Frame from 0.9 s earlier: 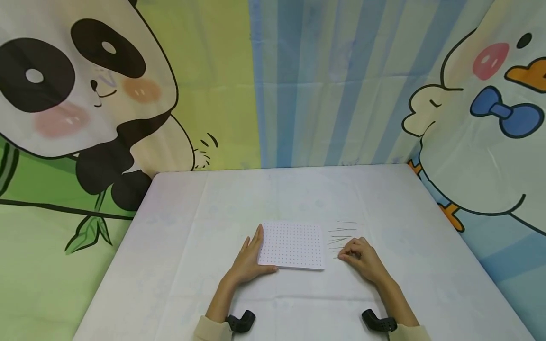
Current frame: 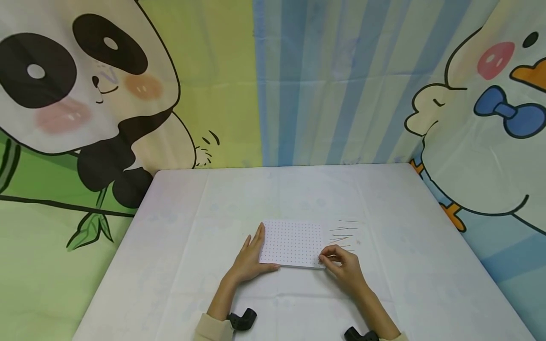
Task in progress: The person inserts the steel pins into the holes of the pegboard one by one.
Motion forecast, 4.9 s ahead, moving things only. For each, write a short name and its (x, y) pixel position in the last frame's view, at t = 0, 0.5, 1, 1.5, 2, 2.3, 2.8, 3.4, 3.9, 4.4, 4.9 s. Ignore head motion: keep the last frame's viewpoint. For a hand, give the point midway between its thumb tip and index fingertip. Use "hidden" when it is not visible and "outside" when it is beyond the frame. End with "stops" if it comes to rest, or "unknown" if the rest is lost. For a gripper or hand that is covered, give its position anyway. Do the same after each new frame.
steel pin: (336, 248) (336, 248) (336, 248) (336, 248) (336, 248) (337, 248) (338, 247) (321, 255) stops
right hand: (320, 259) (320, 259) (318, 261) (319, 262) (339, 251) (340, 252) (339, 249) (321, 253) (318, 257) (318, 257) (337, 244)

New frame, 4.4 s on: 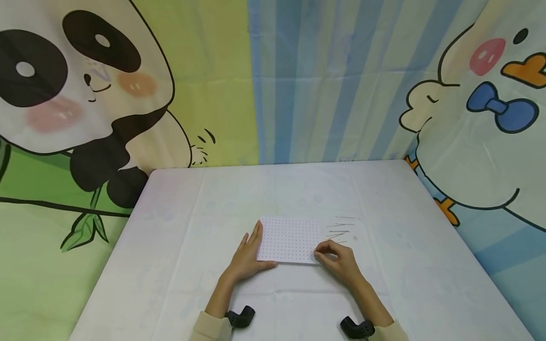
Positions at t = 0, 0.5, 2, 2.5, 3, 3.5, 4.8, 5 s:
steel pin: (337, 236) (337, 236) (333, 240) (332, 235) (318, 248) stops
right hand: (315, 254) (334, 240) (334, 242) (333, 235) (320, 244) (316, 249) (326, 239) (330, 236)

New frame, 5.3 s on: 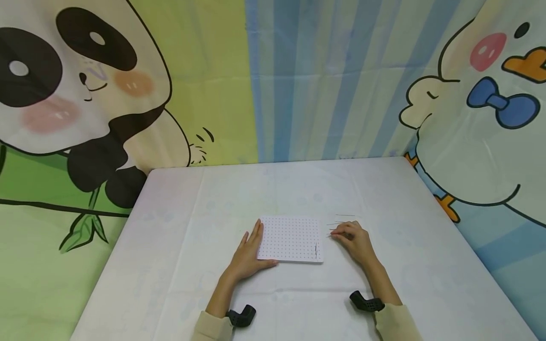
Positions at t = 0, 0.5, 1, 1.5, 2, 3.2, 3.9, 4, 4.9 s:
steel pin: (331, 235) (330, 235) (330, 227) (317, 241) stops
right hand: (332, 236) (331, 236) (329, 230) (317, 239) (315, 242) (331, 231) (333, 234) (333, 234) (332, 226)

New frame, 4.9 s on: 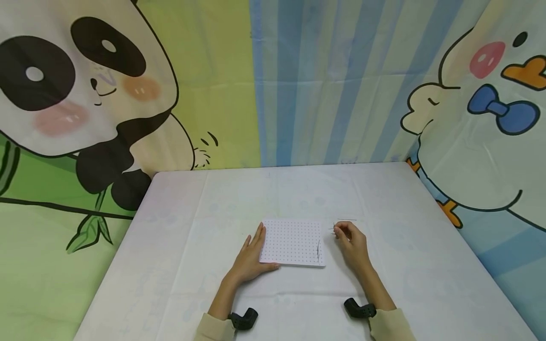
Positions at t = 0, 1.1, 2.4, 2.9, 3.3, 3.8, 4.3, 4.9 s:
steel pin: (334, 229) (317, 244) stops
steel pin: hidden (342, 233) (342, 233) (339, 233) (338, 232) (338, 233) (337, 226) (321, 237)
right hand: (334, 229) (316, 243) (342, 231) (340, 235) (338, 235) (338, 235) (337, 227) (321, 237)

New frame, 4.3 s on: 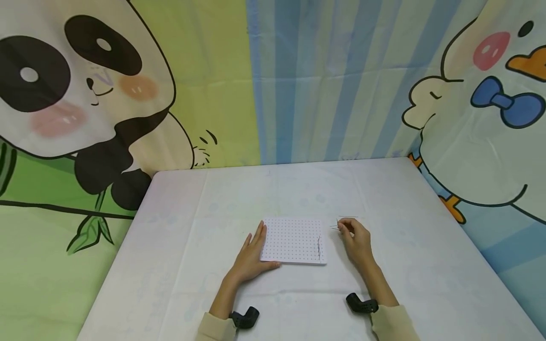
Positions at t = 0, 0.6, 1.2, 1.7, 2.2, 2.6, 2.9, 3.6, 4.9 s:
steel pin: (337, 224) (321, 235) stops
steel pin: (338, 225) (338, 225) (338, 225) (338, 225) (338, 225) (338, 225) (337, 225) (337, 227) (321, 231)
right hand: (338, 225) (321, 235) (317, 237) (318, 238) (318, 237) (335, 223) (338, 223) (336, 229) (323, 229)

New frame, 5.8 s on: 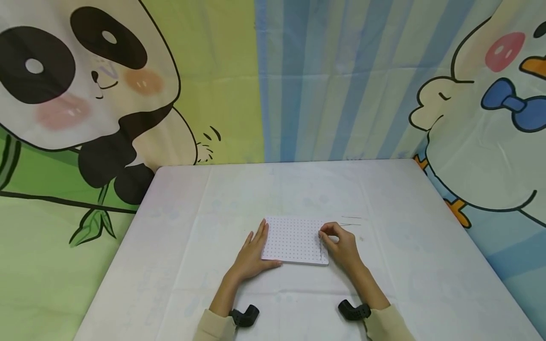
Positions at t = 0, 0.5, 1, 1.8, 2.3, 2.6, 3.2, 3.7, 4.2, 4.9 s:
steel pin: (352, 224) (352, 224) (352, 224) (339, 226) (340, 226) (338, 227) (337, 229) (338, 226) (334, 225) (331, 226)
right hand: (320, 233) (320, 234) (328, 228) (336, 229) (338, 227) (336, 229) (337, 230) (337, 228) (334, 225) (332, 224)

